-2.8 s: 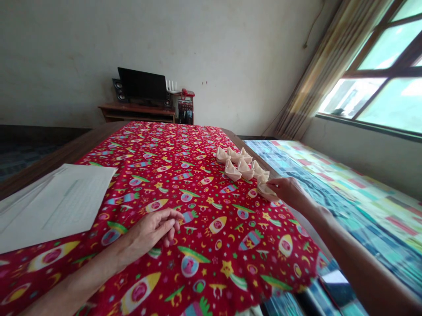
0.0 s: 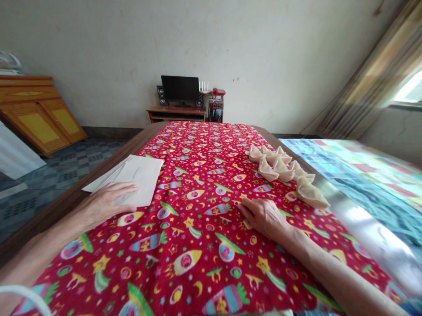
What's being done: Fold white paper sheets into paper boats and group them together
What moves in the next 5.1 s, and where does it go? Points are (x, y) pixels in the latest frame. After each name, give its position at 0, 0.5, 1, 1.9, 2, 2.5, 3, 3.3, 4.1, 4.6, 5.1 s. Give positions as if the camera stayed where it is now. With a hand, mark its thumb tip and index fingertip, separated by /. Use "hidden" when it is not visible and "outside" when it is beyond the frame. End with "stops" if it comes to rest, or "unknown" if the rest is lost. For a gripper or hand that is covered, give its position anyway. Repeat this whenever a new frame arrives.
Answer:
white paper sheet: (138, 180) (138, 180) (138, 180) (231, 192) (230, 194) (218, 201) (215, 197) stops
left hand: (138, 206)/(138, 190) (138, 201)/(139, 191) (136, 192)/(137, 197) (229, 228)/(229, 219) (218, 235)/(226, 207) (195, 219)/(203, 218) (198, 200)/(189, 209) (197, 200)/(191, 206) (217, 216)/(225, 203) (217, 217)/(228, 205) (217, 219)/(227, 209)
right hand: (240, 206)/(247, 214) (240, 206)/(246, 214) (240, 206)/(246, 213) (244, 214)/(231, 215) (246, 215)/(231, 214) (241, 222)/(230, 221) (233, 197)/(239, 206) (230, 193)/(235, 200) (231, 192)/(234, 197) (231, 192)/(234, 199) (230, 202)/(223, 192)

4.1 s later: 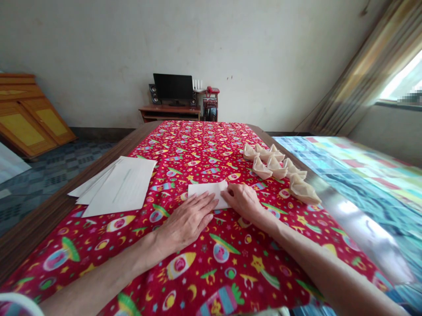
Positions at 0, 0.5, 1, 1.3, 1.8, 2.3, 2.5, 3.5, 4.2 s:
white paper sheet: (208, 195) (209, 195) (208, 196) (209, 195) (210, 197) (209, 197) (208, 194) (207, 206) (206, 198)
left hand: (211, 216)/(220, 203) (211, 218)/(222, 205) (212, 219)/(222, 209) (210, 221)/(221, 206) (187, 225)/(200, 211) (198, 215)/(207, 202) (202, 211)/(208, 201) (194, 213)/(204, 212) (196, 197)/(187, 209)
right hand: (225, 191)/(229, 197) (225, 191)/(229, 198) (225, 202)/(218, 192) (220, 225)/(217, 207) (234, 223)/(227, 211) (221, 212)/(219, 214) (209, 210)/(207, 210) (226, 208)/(219, 209) (223, 201)/(227, 209)

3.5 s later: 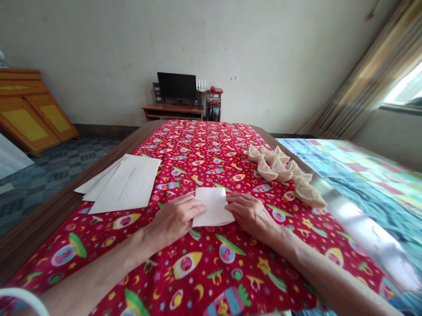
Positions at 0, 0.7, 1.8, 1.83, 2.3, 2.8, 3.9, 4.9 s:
white paper sheet: (212, 206) (210, 198) (211, 197) (211, 197) (210, 197) (211, 199) (211, 198) (215, 198)
left hand: (199, 213)/(209, 212) (201, 197)/(191, 209) (215, 219)/(225, 205) (215, 220)/(225, 205) (216, 223)/(224, 207) (202, 225)/(214, 209) (205, 208)/(211, 208) (209, 215)/(212, 216)
right hand: (231, 208)/(224, 209) (228, 202)/(232, 210) (228, 200)/(231, 207) (228, 200)/(231, 208) (223, 214)/(216, 205) (231, 221)/(220, 217) (225, 203)/(229, 205) (221, 215)/(224, 218)

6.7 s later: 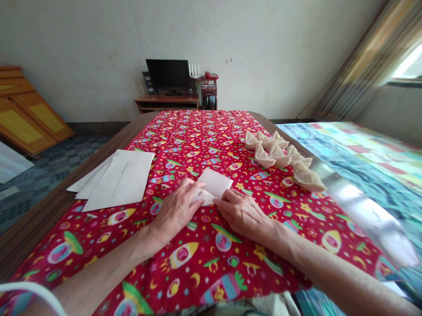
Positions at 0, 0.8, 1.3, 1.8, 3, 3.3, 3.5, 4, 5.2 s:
left hand: (202, 200)/(206, 185) (182, 210)/(204, 201) (178, 213)/(195, 212) (201, 205)/(208, 201) (190, 212)/(210, 202) (191, 212)/(211, 203) (194, 214)/(212, 206) (193, 215)/(214, 207) (200, 217)/(217, 209)
right hand: (220, 208)/(220, 210) (226, 209)/(223, 210) (226, 210)/(226, 214) (234, 194)/(224, 189) (219, 200)/(220, 203) (217, 196)/(220, 198) (215, 197)/(220, 199) (215, 196)/(221, 198) (216, 209)/(204, 200)

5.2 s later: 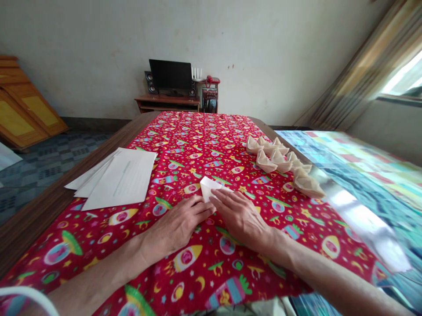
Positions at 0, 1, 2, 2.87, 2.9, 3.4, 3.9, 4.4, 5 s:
white paper sheet: (211, 191) (220, 195) (219, 196) (219, 196) (219, 196) (219, 197) (219, 197) (217, 194) (217, 193)
left hand: (203, 220)/(221, 212) (212, 218)/(223, 202) (216, 202)/(221, 178) (214, 202)/(219, 183) (214, 202)/(219, 183) (215, 201)/(222, 185) (215, 202)/(222, 186) (214, 196)/(214, 181) (215, 197)/(214, 181)
right hand: (220, 212)/(208, 203) (233, 221)/(224, 215) (230, 201)/(237, 195) (236, 200)/(237, 198) (237, 200)/(237, 198) (238, 198)/(235, 200) (237, 198)/(233, 197) (231, 184)/(230, 186) (234, 187)/(230, 186)

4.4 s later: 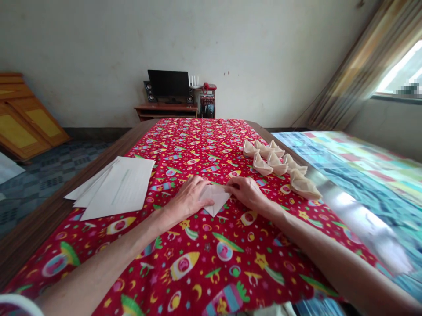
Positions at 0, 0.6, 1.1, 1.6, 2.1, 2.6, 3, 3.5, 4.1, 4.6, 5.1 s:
left hand: (211, 201)/(211, 186) (212, 202)/(211, 186) (211, 202)/(209, 186) (209, 195)/(208, 193) (202, 198)/(207, 199) (206, 212)/(211, 196) (218, 225)/(225, 203) (197, 222)/(204, 202) (206, 197)/(205, 181) (204, 195)/(209, 182) (198, 191)/(205, 192)
right hand: (228, 188)/(227, 191) (231, 191)/(228, 190) (222, 194)/(222, 188) (223, 194)/(224, 195) (226, 203)/(226, 203) (230, 208)/(226, 209) (227, 208)/(222, 207) (233, 213)/(225, 207) (227, 202)/(228, 206) (226, 196)/(224, 186) (227, 196)/(227, 198)

